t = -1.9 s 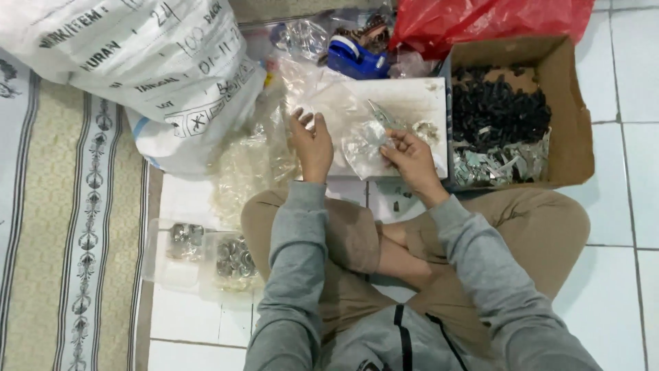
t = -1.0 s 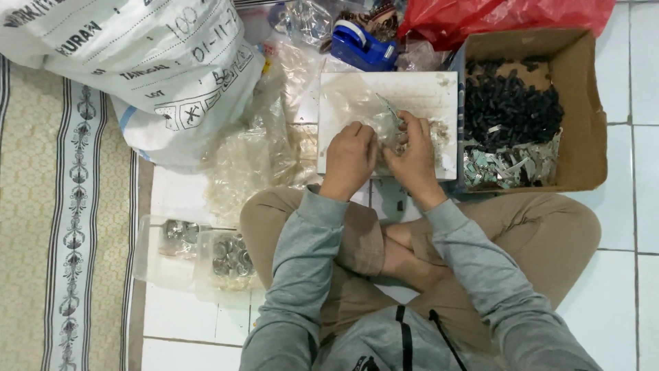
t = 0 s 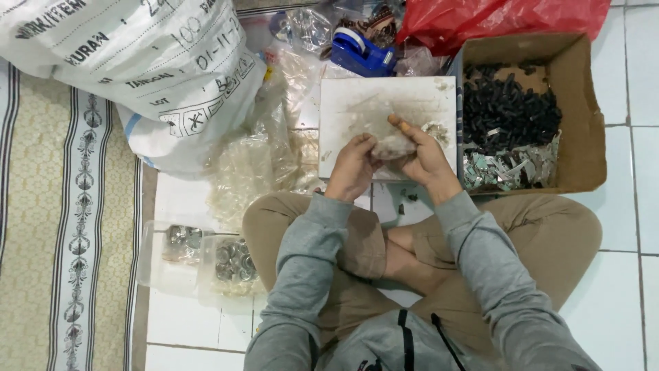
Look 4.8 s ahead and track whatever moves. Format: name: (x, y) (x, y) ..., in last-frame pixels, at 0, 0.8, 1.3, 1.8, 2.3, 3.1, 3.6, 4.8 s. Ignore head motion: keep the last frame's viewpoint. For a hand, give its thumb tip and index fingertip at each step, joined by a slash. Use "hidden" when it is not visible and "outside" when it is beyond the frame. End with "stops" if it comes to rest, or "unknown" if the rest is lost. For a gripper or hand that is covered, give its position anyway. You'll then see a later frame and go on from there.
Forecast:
clear plastic bag of metal clips: (383, 134) (375, 128) (370, 130) (371, 128) (372, 132) (375, 138) (371, 138) (368, 143)
left hand: (376, 139)/(378, 136) (348, 132)/(345, 120) (348, 136)/(348, 136) (349, 133)/(350, 133) (358, 131)/(357, 121) (352, 116)/(356, 108) (350, 117)/(355, 108) (346, 118)/(351, 112)
right hand: (401, 127)/(389, 117) (382, 142)/(413, 109) (391, 150)/(380, 131) (393, 142)/(389, 135) (381, 134)/(380, 132) (391, 148)/(395, 126) (369, 133)/(383, 124) (379, 136)/(388, 127)

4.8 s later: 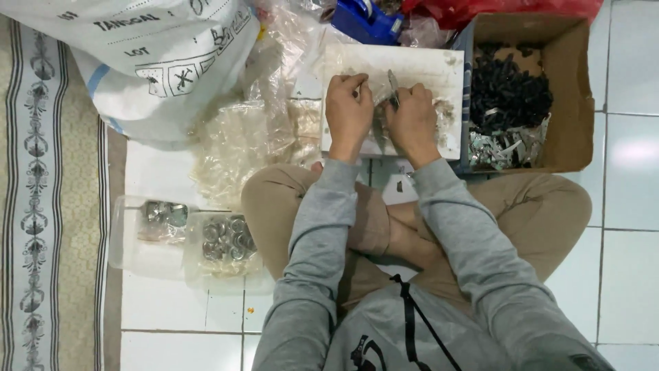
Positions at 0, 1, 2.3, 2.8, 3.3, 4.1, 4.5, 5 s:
clear plastic bag of metal clips: (379, 113) (385, 110) (393, 114) (385, 114) (390, 106) (386, 109) (390, 115) (392, 110)
silver metal clip: hidden hidden hidden hidden hidden (402, 97) (401, 109) (421, 75)
left hand: (362, 84)/(366, 77) (365, 85)/(366, 79) (379, 87)/(382, 81) (375, 83)/(380, 78) (363, 84)/(367, 82) (368, 93)/(367, 87) (374, 93)/(374, 89) (384, 86)/(383, 85)
right hand: (389, 107)/(399, 97) (392, 99)/(398, 91) (408, 83)/(414, 79) (388, 92)/(394, 74) (385, 121)/(419, 106) (404, 105)/(407, 99) (415, 92)/(425, 86) (410, 80)/(428, 75)

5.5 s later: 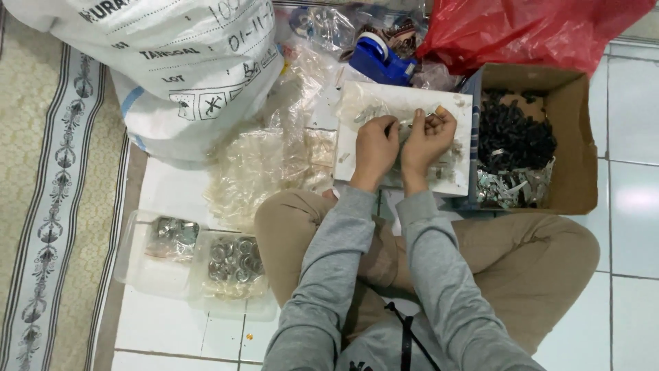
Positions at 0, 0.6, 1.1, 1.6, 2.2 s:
silver metal clip: (433, 116) (441, 133) hidden hidden hidden
left hand: (396, 123)/(396, 120) (379, 108)/(383, 102) (383, 117)/(386, 113) (385, 117)/(387, 114) (382, 132)/(383, 128)
right hand: (423, 111)/(440, 109) (427, 122)/(431, 111) (407, 151)/(420, 134) (405, 144)/(423, 133) (403, 139)/(412, 130)

